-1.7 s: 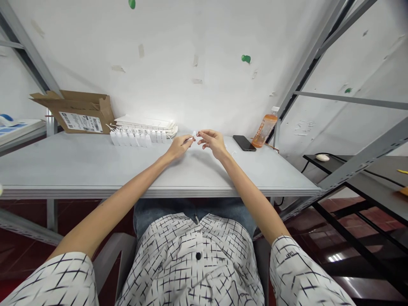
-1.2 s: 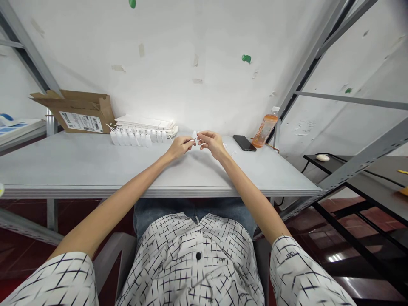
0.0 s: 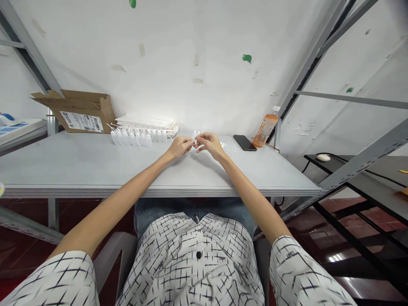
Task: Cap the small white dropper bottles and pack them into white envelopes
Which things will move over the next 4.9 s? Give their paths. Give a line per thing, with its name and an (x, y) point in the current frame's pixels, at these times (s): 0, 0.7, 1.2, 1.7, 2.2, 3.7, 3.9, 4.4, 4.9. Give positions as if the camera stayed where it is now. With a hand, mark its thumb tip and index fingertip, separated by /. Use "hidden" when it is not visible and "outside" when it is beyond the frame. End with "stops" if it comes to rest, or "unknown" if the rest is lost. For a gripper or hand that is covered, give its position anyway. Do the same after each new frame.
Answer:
small white dropper bottle with cap: (194, 142) (193, 141) (188, 138) (175, 137) (168, 141) (154, 141) (154, 141) hidden hidden
left hand: (195, 142)/(191, 150) (193, 142)/(191, 148) (191, 139)/(188, 145) (180, 138)/(178, 140) (169, 138)/(170, 138) (155, 134)/(154, 133) (156, 133)/(155, 130) (172, 131)/(173, 129) (187, 140)/(190, 138)
right hand: (193, 136)/(197, 140) (193, 137)/(196, 140) (196, 138)/(197, 140) (196, 140)/(197, 143) (196, 142)/(196, 147) (197, 146)/(196, 150) (197, 146)/(196, 150) (199, 147)/(196, 150) (200, 150)/(198, 152)

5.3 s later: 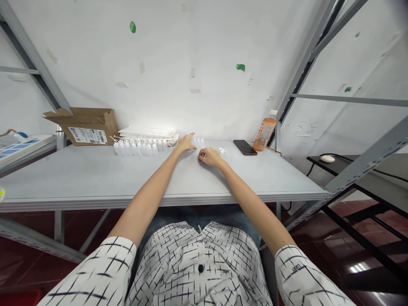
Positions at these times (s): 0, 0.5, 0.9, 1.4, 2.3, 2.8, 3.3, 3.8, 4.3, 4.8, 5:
small white dropper bottle: (194, 142) (195, 142) (188, 144) (188, 147) (188, 150) (188, 149) (187, 149) (188, 149) (192, 150) (196, 152) (197, 152)
small white dropper cap: hidden hidden hidden hidden hidden hidden hidden (227, 153) (223, 145) (204, 150) (202, 151)
left hand: (196, 149)/(194, 134) (195, 147)/(194, 142) (190, 147)/(189, 145) (188, 153)/(185, 153) (195, 154)/(186, 158) (195, 153)/(187, 157) (194, 154)/(186, 157) (192, 154)/(187, 155) (193, 155)/(191, 155) (200, 155)/(198, 157) (200, 156)/(197, 157)
right hand: (200, 156)/(199, 158) (200, 156)/(199, 159) (201, 156)/(200, 158) (219, 139)/(216, 138) (223, 146)/(220, 143) (222, 148)/(218, 147) unknown

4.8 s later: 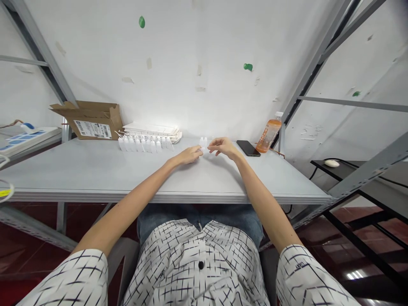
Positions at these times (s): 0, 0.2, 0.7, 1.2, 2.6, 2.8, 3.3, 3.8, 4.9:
small white dropper bottle: (201, 150) (201, 150) (201, 150) (199, 149) (192, 153) stops
small white dropper cap: (208, 149) (206, 150) (205, 149) (203, 148) (196, 153) (196, 153) (196, 152) stops
left hand: (203, 154)/(201, 155) (203, 154)/(201, 156) (204, 154)/(202, 156) (202, 150)/(201, 153) (191, 157)/(194, 154) (190, 157)/(194, 153) (191, 156)/(194, 152) (197, 152)/(195, 154) (196, 154)/(196, 155)
right hand: (207, 149)/(210, 148) (205, 149)/(208, 148) (205, 149)/(207, 148) (203, 147)/(206, 147) (193, 155)/(194, 155) (194, 154)/(195, 154) (195, 152)/(195, 151) (196, 150)/(197, 148) (196, 150)/(198, 150)

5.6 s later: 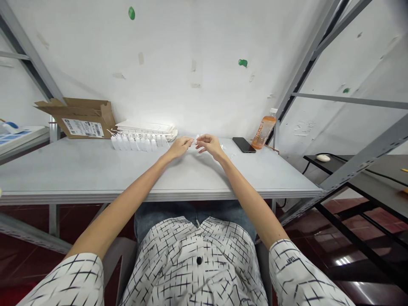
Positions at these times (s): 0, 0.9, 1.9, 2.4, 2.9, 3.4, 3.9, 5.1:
right hand: (195, 142)/(197, 141) (195, 141)/(195, 142) (193, 145)/(194, 145) (194, 145)/(196, 144) (196, 142)/(198, 132) (194, 144)/(195, 143) (195, 144)/(198, 144) (193, 144)/(195, 144)

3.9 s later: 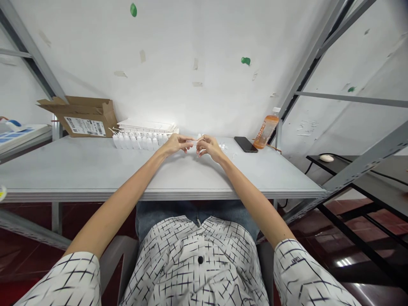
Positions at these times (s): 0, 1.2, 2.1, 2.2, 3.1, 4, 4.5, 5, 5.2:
right hand: (197, 143)/(200, 143) (195, 143)/(196, 143) (197, 141)/(200, 141) (197, 141)/(199, 141) (197, 144)/(199, 143) (198, 142)/(197, 140) (223, 138)/(220, 137) (225, 145)/(223, 145) (226, 144)/(223, 144)

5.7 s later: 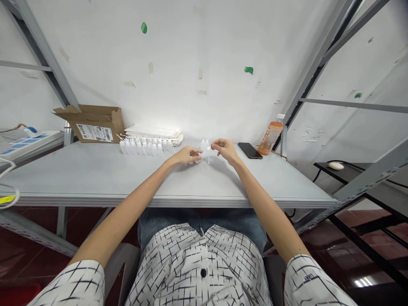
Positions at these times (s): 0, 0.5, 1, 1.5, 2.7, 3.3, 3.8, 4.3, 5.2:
small white cap with tether: (209, 149) (205, 152) (203, 154) (204, 153) (201, 153) (200, 154) (200, 157) hidden hidden
left hand: (204, 160)/(204, 154) (204, 161)/(205, 156) (203, 161)/(204, 159) (204, 156)/(205, 156) (204, 161)/(201, 160) (199, 162)/(203, 162) stops
right hand: (211, 144)/(212, 147) (206, 150)/(207, 151) (203, 154)/(204, 154) (205, 152)/(205, 151) (199, 153)/(202, 155) (199, 154)/(201, 157) (198, 152)/(205, 161) (197, 155)/(203, 161) (196, 155)/(204, 162)

